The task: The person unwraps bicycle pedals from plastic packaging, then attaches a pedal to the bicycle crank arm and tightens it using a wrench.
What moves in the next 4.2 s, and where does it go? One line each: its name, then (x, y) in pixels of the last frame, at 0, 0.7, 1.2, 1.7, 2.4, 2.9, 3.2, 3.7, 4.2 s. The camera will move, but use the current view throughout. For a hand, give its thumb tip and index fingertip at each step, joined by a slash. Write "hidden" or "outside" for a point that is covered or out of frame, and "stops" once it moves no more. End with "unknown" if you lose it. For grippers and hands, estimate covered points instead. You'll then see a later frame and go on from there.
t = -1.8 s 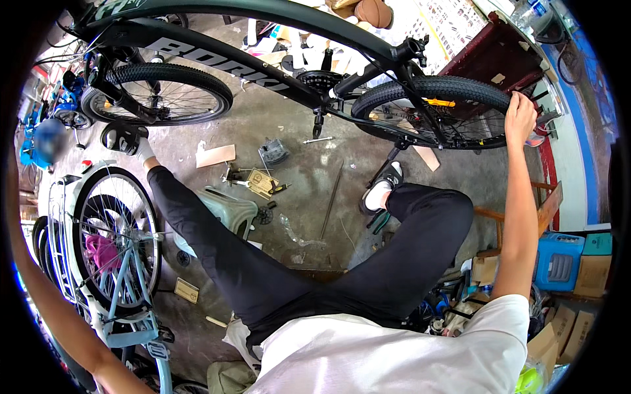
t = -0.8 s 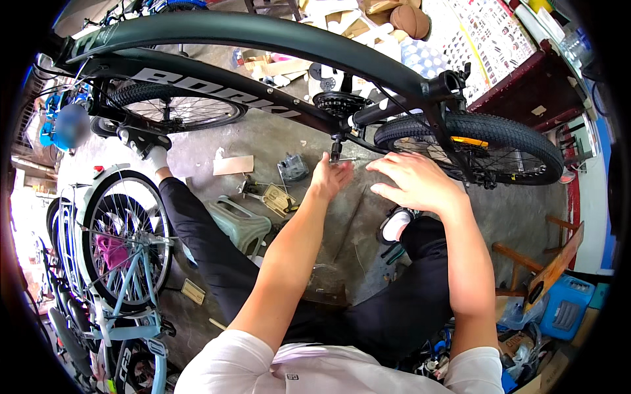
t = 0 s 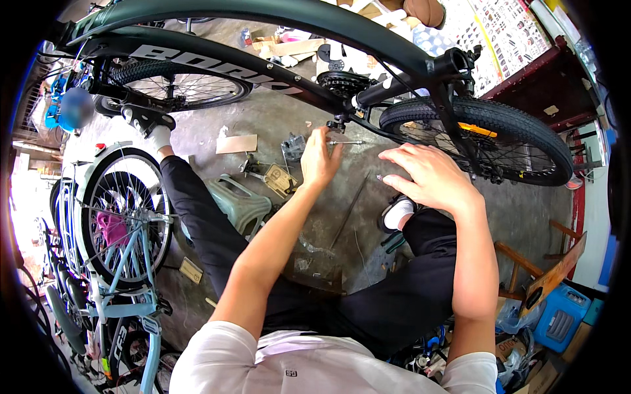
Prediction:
left hand: (337, 143)/(330, 134) (319, 106)/(331, 104) (300, 119)/(310, 91) (281, 138)/(311, 120) (307, 124)/(335, 103) (248, 94)/(255, 71) (199, 72)/(176, 44) (257, 101)/(279, 65) (274, 114)/(288, 71)
right hand: (389, 180)/(390, 157) (375, 197)/(374, 174) (373, 209)/(372, 187) (364, 219)/(366, 199) (357, 230)/(354, 209) (366, 226)/(359, 205) (363, 227)/(356, 207) (360, 215)/(355, 196) (359, 213)/(359, 196)

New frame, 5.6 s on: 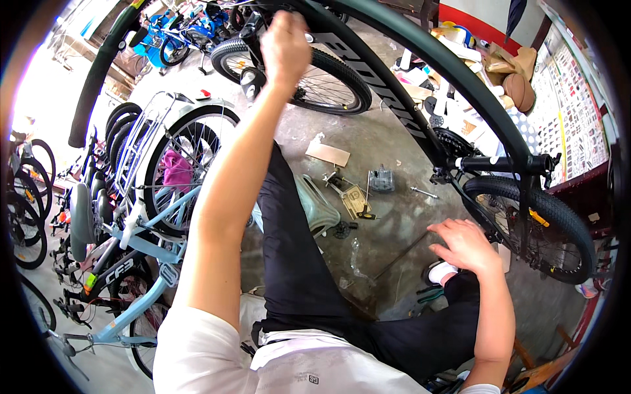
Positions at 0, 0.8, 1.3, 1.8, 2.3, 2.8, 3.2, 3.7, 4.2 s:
pair of black bicycle pedals: (382, 181) (382, 181) (382, 181) (382, 181) (379, 187) (427, 258) (436, 279) (420, 256) (421, 256)
clear plastic pedal bag: (382, 181) (382, 181) (382, 181) (382, 181) (379, 187) (427, 258) (435, 278) (420, 254) (420, 254)
left hand: (307, 23)/(308, 33) (366, 217)/(362, 210) (374, 200)/(373, 182) (374, 195)/(372, 176) (373, 200)/(369, 191) (418, 279)/(415, 266) (409, 288)/(420, 276) (404, 251)/(408, 238) (409, 246)/(407, 244)
right hand: (434, 250)/(434, 230) (424, 250)/(425, 233) (426, 263)/(428, 243) (427, 273)/(428, 251) (426, 274)/(427, 252) (442, 246)/(450, 232) (437, 261)/(441, 245) (428, 231)/(426, 227) (427, 225)/(425, 223)

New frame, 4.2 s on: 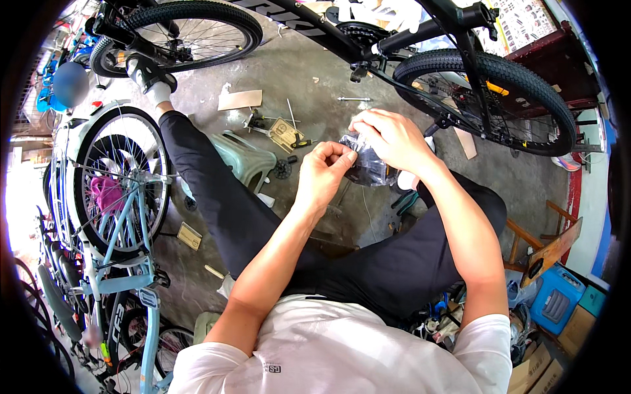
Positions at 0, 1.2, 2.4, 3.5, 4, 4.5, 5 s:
pair of black bicycle pedals: (370, 163) (376, 160) (350, 145) (342, 142) (315, 135) (325, 144) (334, 147)
clear plastic pedal bag: (368, 161) (375, 160) (348, 140) (342, 140) (327, 137) (336, 147) (332, 141)
left hand: (353, 157)/(350, 155) (358, 167)/(360, 155) (354, 146)/(348, 149) (326, 136)/(325, 134) (290, 132)/(305, 126) (300, 131)/(310, 125) (328, 142)/(320, 130)
right hand: (361, 125)/(360, 125) (366, 123)/(368, 129) (360, 114)/(363, 115) (354, 130)/(346, 111) (370, 131)/(372, 128) (369, 140)/(383, 131) (353, 133)/(358, 121)

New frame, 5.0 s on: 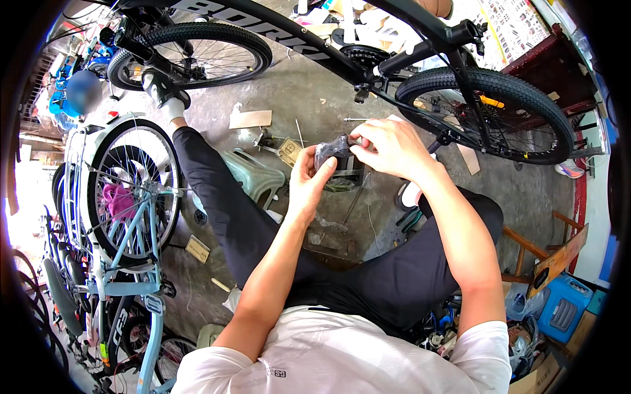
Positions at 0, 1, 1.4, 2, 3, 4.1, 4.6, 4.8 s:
pair of black bicycle pedals: (338, 164) (350, 164) (356, 163) (351, 172) (343, 168) (352, 197) (337, 191) (335, 196)
clear plastic pedal bag: (336, 159) (345, 159) (354, 160) (350, 170) (341, 165) (352, 192) (339, 193) (335, 196)
left hand: (333, 159)/(325, 148) (343, 162)/(331, 150) (349, 163)/(338, 153) (343, 170)/(333, 160) (332, 180)/(326, 153) (333, 193)/(347, 172) (330, 184)/(340, 163) (328, 181)/(338, 166)
right hand: (356, 151)/(360, 140) (363, 136)/(365, 131) (365, 130)/(374, 132) (363, 144)/(356, 132) (368, 155)/(359, 140) (376, 179)/(369, 184) (363, 188)/(365, 185) (362, 185)/(355, 186)

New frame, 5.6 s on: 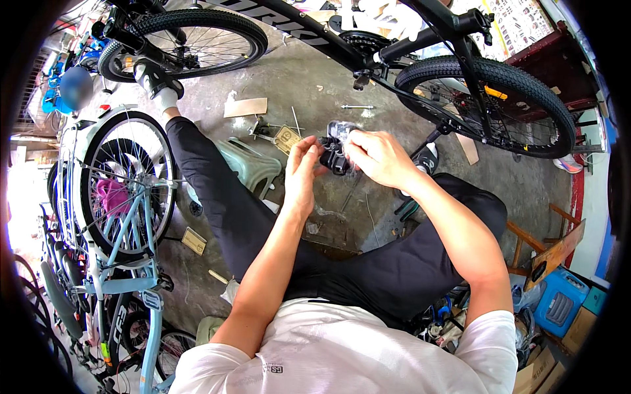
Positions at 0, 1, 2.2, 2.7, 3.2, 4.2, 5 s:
pair of black bicycle pedals: (335, 155) (337, 154) (333, 143) (337, 140) (330, 140) (314, 134) (328, 145)
clear plastic pedal bag: (340, 136) (341, 137) (334, 133) (348, 133) (334, 131) (353, 124) (347, 117)
left hand: (312, 146)/(314, 138) (337, 172)/(332, 137) (328, 171)/(340, 142) (330, 169)/(334, 135) (322, 170)/(333, 140) (310, 154)/(301, 139) (311, 166)/(324, 145)
right hand: (347, 149)/(354, 153) (347, 150)/(362, 148) (360, 139)/(367, 135) (364, 132)/(370, 141) (348, 126)/(362, 131) (372, 107)/(365, 116) (355, 162)/(354, 158)

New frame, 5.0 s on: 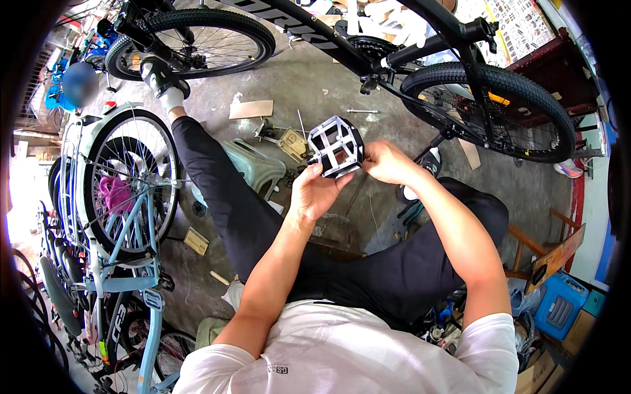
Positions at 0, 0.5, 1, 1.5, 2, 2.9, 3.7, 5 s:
pair of black bicycle pedals: (336, 147) (337, 145) (369, 150) (370, 131) (358, 121) (365, 118) (361, 116) (368, 116)
clear plastic pedal bag: (356, 120) (353, 116) (311, 104) (321, 68) stops
left hand: (319, 167)/(331, 147) (327, 164)/(330, 140) (291, 112)/(298, 111) (312, 103)/(316, 103) (336, 124)/(339, 115) (336, 130)/(348, 130) (329, 128)/(341, 125) (364, 150)/(343, 140)
right hand: (361, 164)/(360, 161) (357, 133)/(353, 134) (371, 155)/(384, 133) (378, 134)/(387, 121) (366, 125)/(372, 114) (373, 124)/(380, 111) (369, 134)/(380, 106) (398, 137)/(376, 126)

